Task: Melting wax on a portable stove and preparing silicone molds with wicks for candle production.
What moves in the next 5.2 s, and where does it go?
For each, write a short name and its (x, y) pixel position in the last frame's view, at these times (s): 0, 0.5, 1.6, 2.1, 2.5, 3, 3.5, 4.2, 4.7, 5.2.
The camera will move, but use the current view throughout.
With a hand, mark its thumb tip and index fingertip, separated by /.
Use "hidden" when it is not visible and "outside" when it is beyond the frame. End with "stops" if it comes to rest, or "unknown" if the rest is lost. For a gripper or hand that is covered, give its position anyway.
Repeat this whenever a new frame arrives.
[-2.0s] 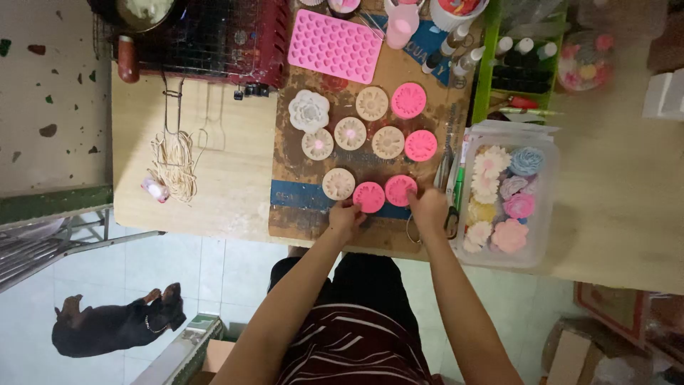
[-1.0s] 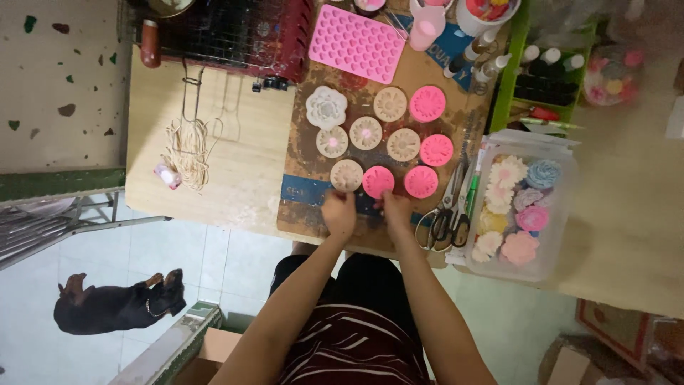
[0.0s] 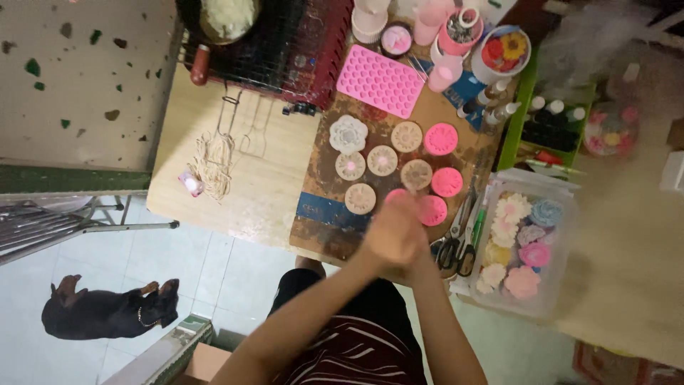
left hand: (413, 238)/(421, 211) (329, 209)/(347, 200) (243, 168)/(270, 168) (233, 172)/(216, 144) (144, 179)/(167, 197) (143, 169)/(169, 179) (139, 174)/(166, 186) (121, 174)/(150, 185) stops
right hand: (411, 214)/(386, 217) (329, 223)/(325, 199) (205, 195)/(205, 168) (262, 146)/(252, 143) (369, 18)/(379, 9) outside outside outside outside outside

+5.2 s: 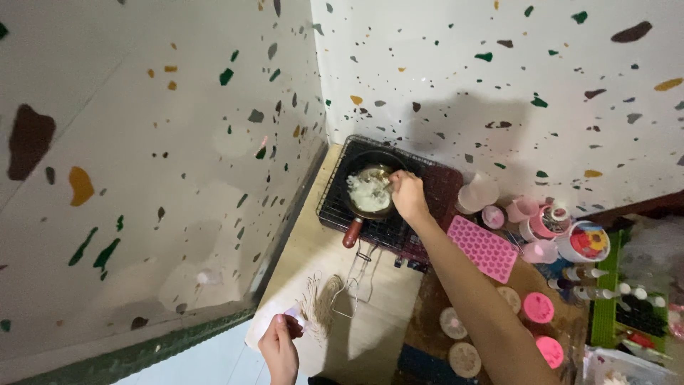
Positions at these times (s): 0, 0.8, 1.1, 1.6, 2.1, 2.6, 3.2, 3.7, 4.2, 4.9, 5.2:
thin metal stirring stick: (384, 181) (388, 198) (377, 200) (377, 179) (384, 187) (384, 183) hidden hidden hidden hidden hidden
bundle of cream wick string: (318, 305) (318, 305) (318, 305) (318, 305) (318, 305) (318, 305) (318, 305) (318, 305) (344, 321) (370, 336) (370, 336)
small red and white packet: (295, 317) (295, 317) (295, 317) (295, 317) (295, 317) (295, 317) (295, 317) (295, 317) (295, 317) (310, 323) (297, 306)
left hand: (278, 315)/(295, 326) (331, 269)/(326, 263) (348, 245)/(338, 233) (348, 239)/(341, 234) (347, 241)/(339, 232) (344, 246)/(335, 234) (332, 258)/(324, 250) (302, 302)/(300, 294) (348, 319)/(339, 309) (316, 328)/(298, 319) (291, 303)/(288, 302)
right hand: (398, 180)/(392, 179) (397, 202)/(395, 199) (384, 206)/(382, 202) (387, 192)/(381, 184) (391, 194)/(390, 191) (392, 196)/(388, 190) (473, 208)/(476, 196) (500, 240)/(508, 231) (503, 384)/outside outside outside

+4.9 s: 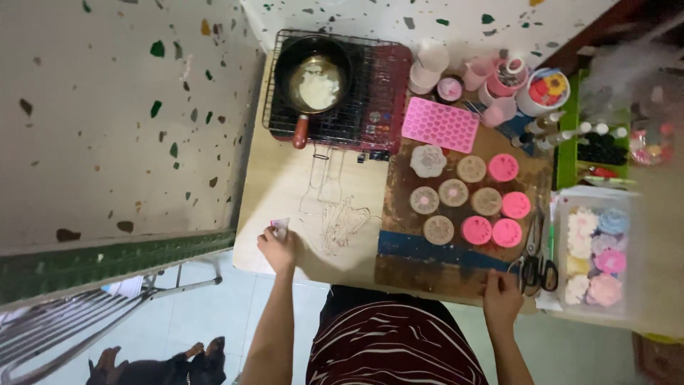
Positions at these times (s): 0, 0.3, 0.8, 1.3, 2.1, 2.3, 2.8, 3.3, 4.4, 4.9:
bundle of cream wick string: (344, 225) (344, 225) (344, 225) (344, 225) (332, 229) (330, 230) (335, 235) stops
small red and white packet: (279, 228) (267, 219) (264, 223) (261, 233) stops
black-handled scissors: (539, 260) (539, 260) (533, 268) (541, 278) (381, 292) (382, 288) (386, 295) (391, 298) stops
left hand: (290, 233)/(270, 229) (262, 219)/(260, 219) (285, 229)/(277, 229) (306, 241)/(303, 244) (356, 237)/(359, 237) (366, 240)/(367, 240) (377, 250)/(377, 246) (384, 253)/(384, 250) (387, 241)/(389, 239) (384, 241)/(386, 242)
right hand: (492, 271)/(488, 275) (514, 293)/(514, 295) (527, 282)/(545, 271) (515, 296)/(545, 300) (372, 311)/(382, 284) (374, 304)/(382, 281) (382, 302)/(382, 301) (391, 296)/(388, 311) (392, 305)/(395, 290) (388, 306)/(394, 292)

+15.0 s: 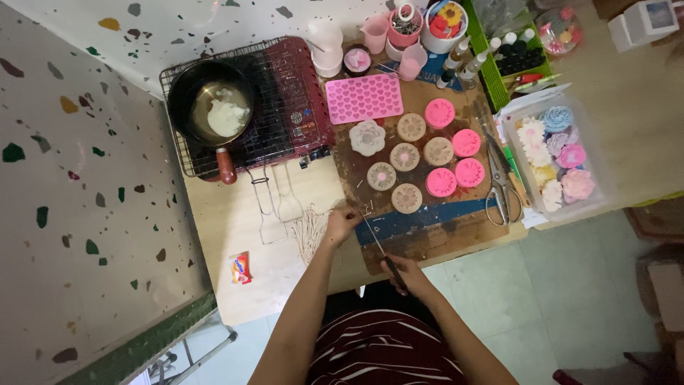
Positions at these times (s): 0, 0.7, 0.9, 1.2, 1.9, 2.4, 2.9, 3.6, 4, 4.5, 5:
left hand: (360, 217)/(359, 215) (360, 216)/(360, 213) (361, 217)/(360, 214) (361, 215)/(361, 213) (359, 213)/(358, 209) (362, 214)/(359, 212) (360, 216)/(359, 212) (360, 214)/(353, 201) (353, 210)/(354, 207) (356, 216)/(354, 212) (353, 217)/(348, 203)

